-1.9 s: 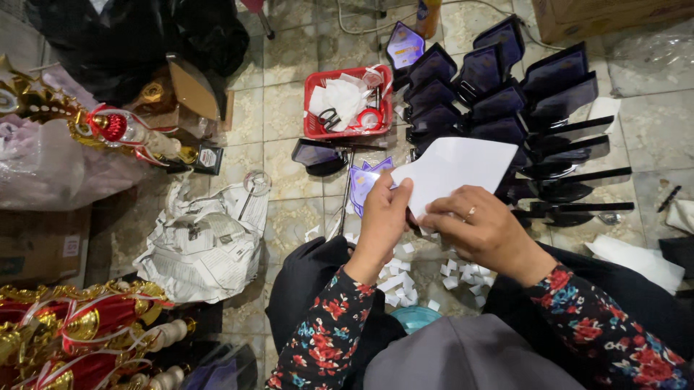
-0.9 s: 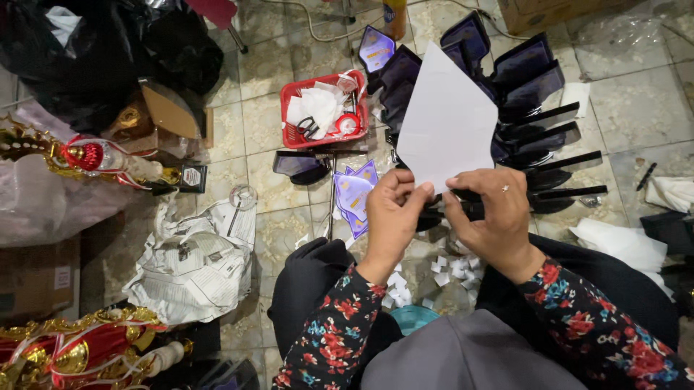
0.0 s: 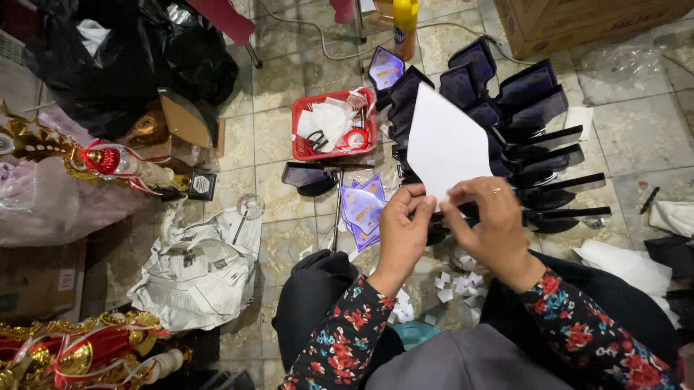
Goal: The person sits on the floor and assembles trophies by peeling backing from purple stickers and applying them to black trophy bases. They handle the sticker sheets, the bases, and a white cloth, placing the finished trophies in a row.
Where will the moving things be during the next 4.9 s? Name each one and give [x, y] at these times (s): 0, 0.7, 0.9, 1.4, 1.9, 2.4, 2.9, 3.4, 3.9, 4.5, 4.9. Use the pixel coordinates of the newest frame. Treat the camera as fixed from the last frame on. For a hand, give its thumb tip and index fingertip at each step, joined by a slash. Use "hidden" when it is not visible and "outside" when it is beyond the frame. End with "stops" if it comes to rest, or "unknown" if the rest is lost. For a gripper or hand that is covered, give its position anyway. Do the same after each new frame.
purple sticker with white back: [447, 146] [454, 148] [446, 144] [443, 151] [413, 170] [412, 162] [432, 175] [434, 171] [433, 168] [436, 172] [430, 164]
left hand: [431, 206]/[435, 198] [432, 208]/[436, 202] [428, 207]/[430, 198] [423, 208]/[425, 199] [403, 194]/[398, 184] [394, 189]/[392, 188] [425, 209]/[427, 205] [424, 208]/[425, 203] [426, 207]/[429, 201] [427, 213]/[432, 208] [417, 204]/[424, 200]
right hand: [445, 207]/[453, 201] [444, 202]/[452, 205] [441, 202]/[449, 206] [429, 208]/[434, 206] [418, 234]/[425, 228] [419, 246]/[435, 241] [430, 213]/[449, 207] [431, 208]/[440, 201] [437, 198]/[442, 197] [440, 201]/[446, 205] [427, 205]/[429, 199]

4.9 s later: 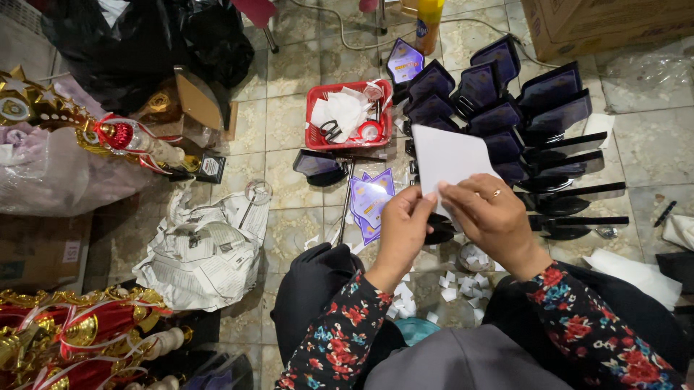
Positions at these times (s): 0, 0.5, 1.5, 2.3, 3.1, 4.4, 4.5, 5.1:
purple sticker with white back: [451, 160] [443, 173] [452, 167] [461, 166] [463, 136] [405, 164] [405, 164] [386, 158]
left hand: [434, 200]/[441, 197] [426, 194]/[428, 194] [450, 212]/[449, 185] [458, 213]/[463, 219] [443, 208]/[447, 188] [446, 201]/[447, 195] [445, 202]/[446, 198] [424, 191]/[425, 183]
right hand: [445, 202]/[448, 196] [442, 217]/[450, 214] [493, 184]/[492, 176] [489, 189]/[493, 193] [524, 175]/[536, 175] [470, 205]/[479, 199] [473, 200]/[480, 197] [473, 214]/[481, 215]

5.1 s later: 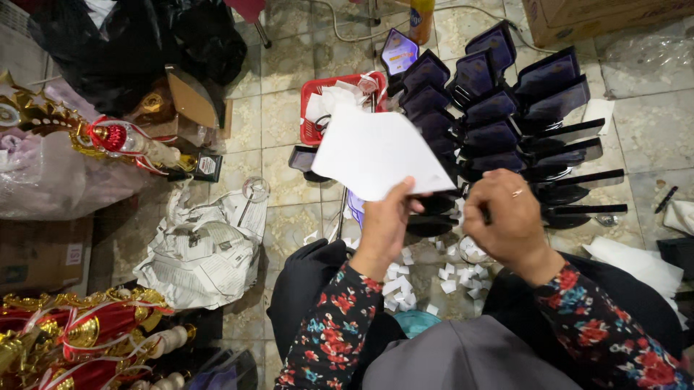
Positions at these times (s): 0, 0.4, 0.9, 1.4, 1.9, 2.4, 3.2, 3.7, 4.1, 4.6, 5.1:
purple sticker with white back: [377, 152] [396, 154] [442, 200] [486, 143] [544, 102] [543, 112] [532, 109] [515, 114] [514, 113] [512, 116] [494, 120]
black trophy base: [430, 224] [430, 224] [430, 224] [430, 224] [432, 223] [434, 231] [435, 234] [435, 234] [435, 234] [435, 238] [440, 239]
left hand: [416, 184]/[418, 176] [433, 195]/[429, 182] [418, 187]/[417, 172] [394, 198]/[394, 154] [408, 233]/[411, 224] [405, 243]/[416, 234] [428, 209]/[426, 200] [436, 204]/[432, 193] [434, 202]/[426, 188] [424, 255]/[437, 242] [423, 215]/[422, 189]
right hand: [466, 207]/[474, 207] [456, 203]/[456, 193] [499, 188]/[488, 197] [525, 169]/[538, 158] [564, 145]/[585, 146] [567, 149]/[586, 152] [557, 147]/[577, 150] [543, 149]/[560, 152] [541, 149]/[558, 151] [540, 152]/[558, 153] [528, 152]/[542, 154]

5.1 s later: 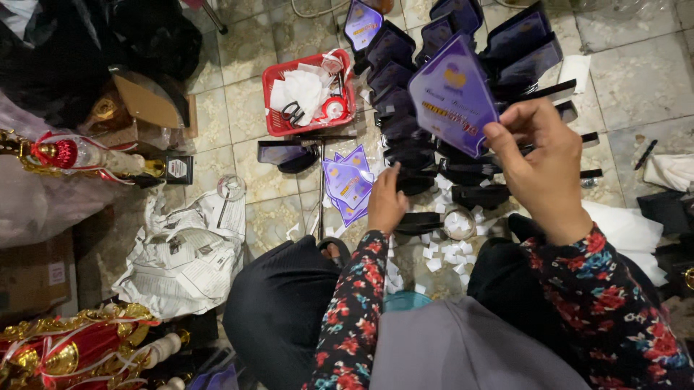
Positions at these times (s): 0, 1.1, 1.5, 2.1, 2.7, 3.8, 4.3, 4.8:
purple sticker with white back: [452, 97] [403, 98] [421, 111] [526, 55] [433, 138] [415, 150] stops
black trophy base: [414, 182] [418, 175] [442, 172] [387, 155] [405, 164] [419, 166] stops
left hand: [401, 198]/[398, 171] [390, 158]/[388, 145] [403, 189]/[402, 170] [352, 177]/[360, 162] [368, 183]/[370, 177] [374, 188]/[382, 181] [372, 186]/[390, 182] [373, 188]/[393, 183]
right hand: [491, 129]/[505, 131] [451, 182]/[451, 152] [469, 170]/[472, 162] [575, 72]/[593, 80] [483, 137]/[479, 145] [461, 147]/[463, 153] stops

